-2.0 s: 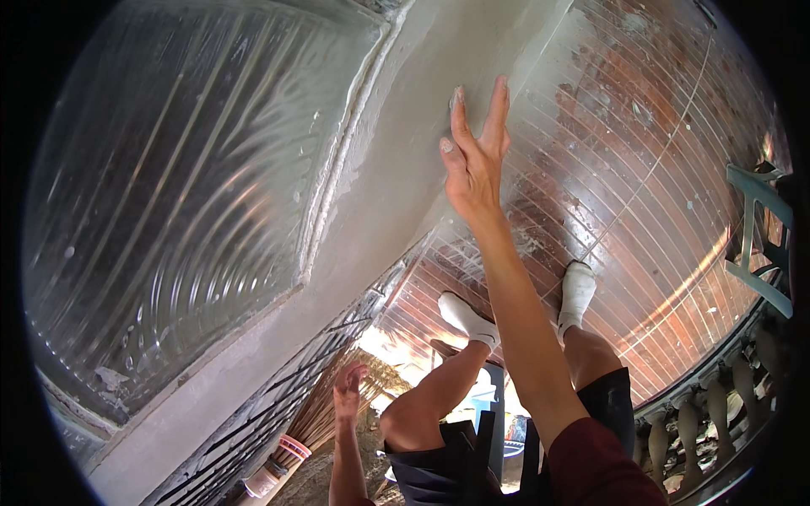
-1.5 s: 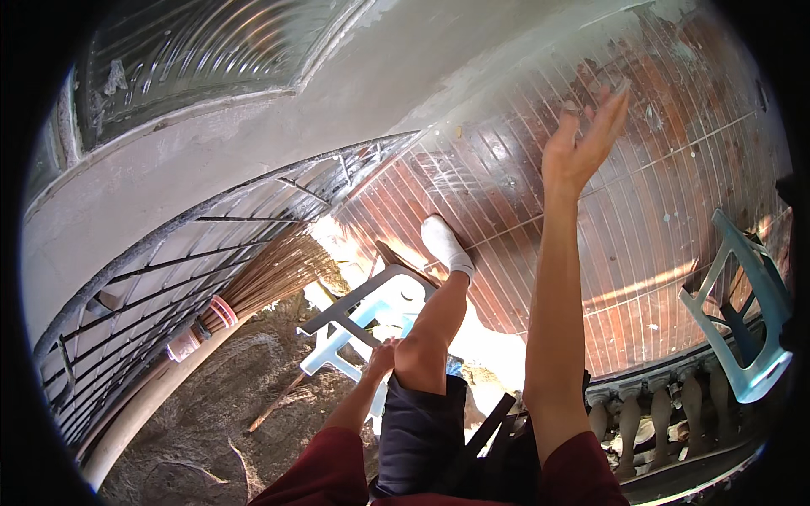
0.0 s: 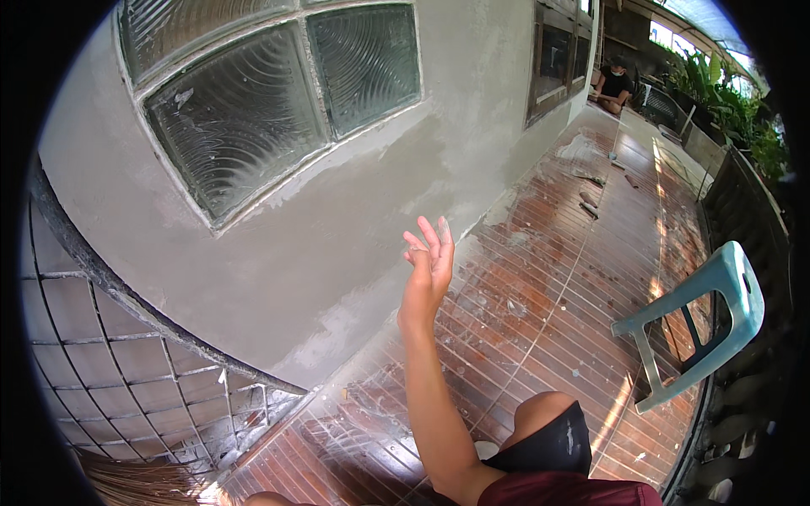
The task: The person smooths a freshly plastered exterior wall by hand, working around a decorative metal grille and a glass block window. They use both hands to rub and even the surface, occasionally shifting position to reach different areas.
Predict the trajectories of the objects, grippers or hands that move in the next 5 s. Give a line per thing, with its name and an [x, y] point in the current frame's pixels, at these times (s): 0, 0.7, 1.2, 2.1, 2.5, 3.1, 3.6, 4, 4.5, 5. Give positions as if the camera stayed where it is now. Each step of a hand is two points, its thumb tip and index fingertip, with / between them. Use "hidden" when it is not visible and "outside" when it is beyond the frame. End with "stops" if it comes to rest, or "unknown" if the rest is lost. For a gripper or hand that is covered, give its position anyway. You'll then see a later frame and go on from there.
left hand: [251, 492]/[246, 488] outside outside [286, 460]/[285, 445] [293, 459]/[289, 442] [294, 468]/[290, 450] [299, 464]/[294, 446] [297, 466]/[294, 447] [294, 470]/[289, 450] [293, 477]/[287, 456]
right hand: [420, 246]/[442, 218] [354, 260]/[373, 221] [321, 258]/[339, 225] [308, 270]/[322, 230] [337, 270]/[366, 237] [365, 257]/[383, 236] [355, 267]/[369, 237] [355, 279]/[360, 246] [360, 280]/[367, 249] [349, 283]/[355, 259]

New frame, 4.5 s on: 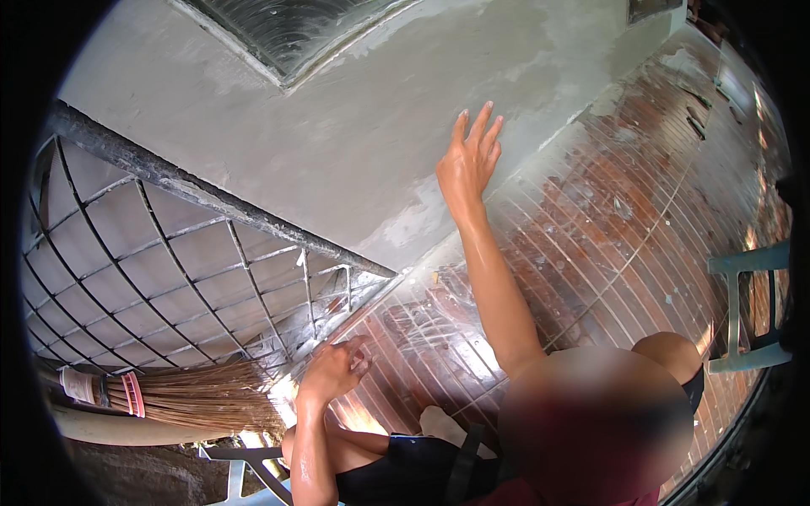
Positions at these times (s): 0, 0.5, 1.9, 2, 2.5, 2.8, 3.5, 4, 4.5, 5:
right hand: [461, 151]/[468, 116] [448, 155]/[454, 129] [457, 150]/[469, 117] [453, 151]/[471, 117] [440, 151]/[456, 118] [425, 166]/[438, 131] [425, 180]/[432, 138] [425, 153]/[446, 116] [414, 209]/[439, 176] [384, 237]/[395, 196]

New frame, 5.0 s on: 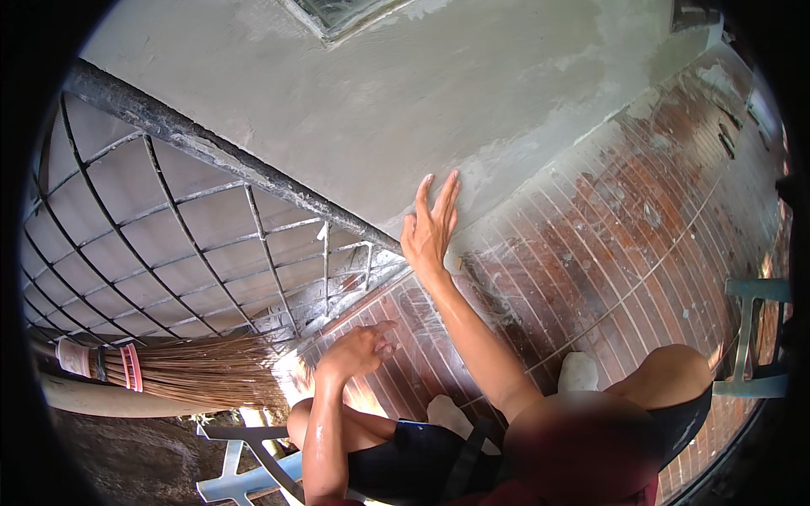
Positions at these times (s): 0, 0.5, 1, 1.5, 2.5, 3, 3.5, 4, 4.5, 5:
left hand: [391, 350]/[393, 323] [388, 352]/[389, 324] [387, 352]/[387, 328] [396, 346]/[394, 323] [431, 313]/[430, 288] [444, 308]/[442, 276] [443, 307]/[439, 274] [437, 307]/[435, 275] stops
right hand: [412, 217]/[428, 174] [404, 225]/[425, 179] [386, 226]/[392, 180] [384, 172]/[423, 137] [297, 181]/[256, 146] [251, 167]/[206, 123] [209, 130]/[174, 74] [230, 108]/[181, 60] [243, 108]/[187, 69] [231, 104]/[175, 62]

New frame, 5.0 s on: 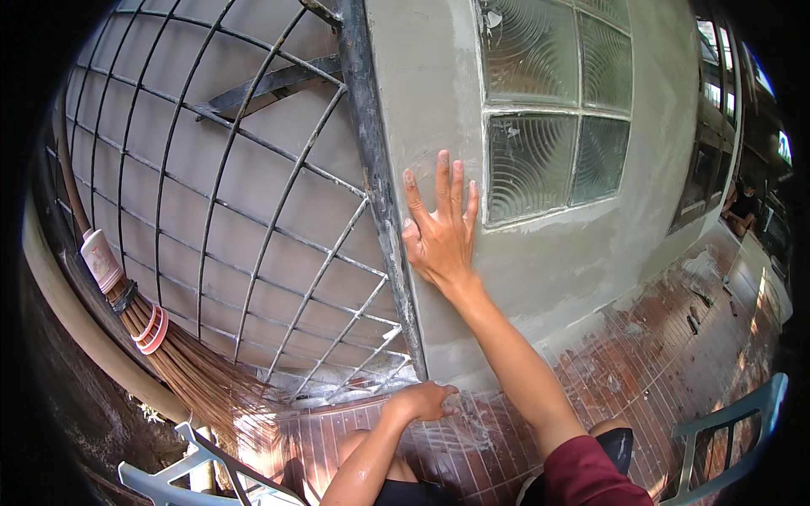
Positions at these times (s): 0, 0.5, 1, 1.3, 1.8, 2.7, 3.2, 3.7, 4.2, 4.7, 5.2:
left hand: [450, 412]/[454, 391] [449, 412]/[449, 390] [447, 411]/[450, 390] [451, 412]/[456, 391] [459, 410]/[461, 390] [453, 411]/[456, 391] [456, 407]/[460, 388] [464, 405]/[466, 389] stops
right hand: [412, 223]/[407, 169] [411, 211]/[426, 162] [403, 191]/[416, 136] [426, 126]/[446, 78] [415, 79]/[428, 40] [441, 43]/outside [437, 7]/outside [394, 8]/[386, 3] [388, 17]/[400, 11] [408, 37]/[409, 39] [462, 104]/[401, 106]

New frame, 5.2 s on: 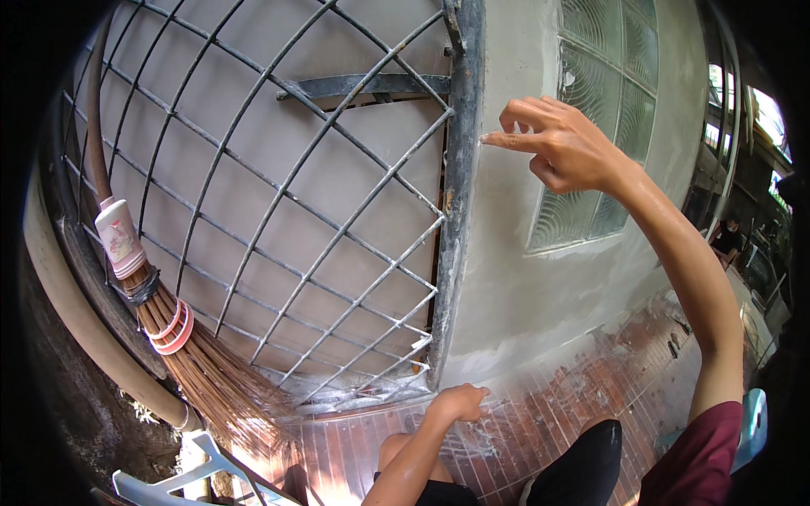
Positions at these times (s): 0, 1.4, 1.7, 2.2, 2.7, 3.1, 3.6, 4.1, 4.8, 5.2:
left hand: [482, 412]/[486, 394] [473, 410]/[471, 391] [473, 411]/[472, 393] [472, 413]/[471, 394] [471, 412]/[469, 395] [476, 413]/[476, 395] [473, 412]/[472, 394] [472, 412]/[470, 394] stops
right hand: [540, 150]/[492, 141] [511, 135]/[498, 93] [504, 146]/[493, 104] [521, 144]/[516, 92] [500, 151]/[501, 105] [499, 162]/[504, 115] [480, 186]/[481, 134] [503, 148]/[482, 111] [499, 189]/[487, 148] [483, 268]/[459, 241]

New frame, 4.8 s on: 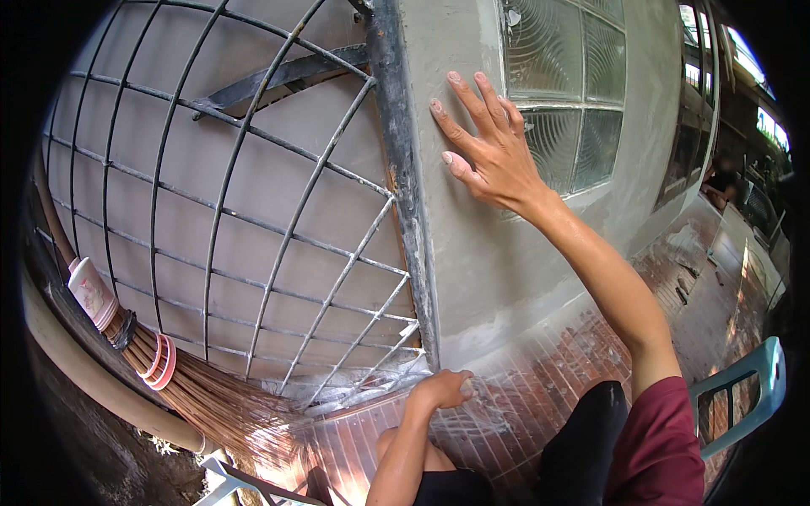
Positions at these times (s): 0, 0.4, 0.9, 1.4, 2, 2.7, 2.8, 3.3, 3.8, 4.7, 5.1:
left hand: [471, 395]/[469, 376] [470, 395]/[466, 374] [465, 392]/[461, 373] [459, 390]/[452, 374] [486, 371]/[494, 356] [405, 168]/[440, 164] [356, 25]/[397, 48] unknown
right hand: [454, 154]/[432, 111] [457, 243]/[421, 219] [457, 66]/[466, 17] [442, 219]/[435, 174] [537, 115]/[534, 84] [392, 13]/outside [377, 4]/outside unknown

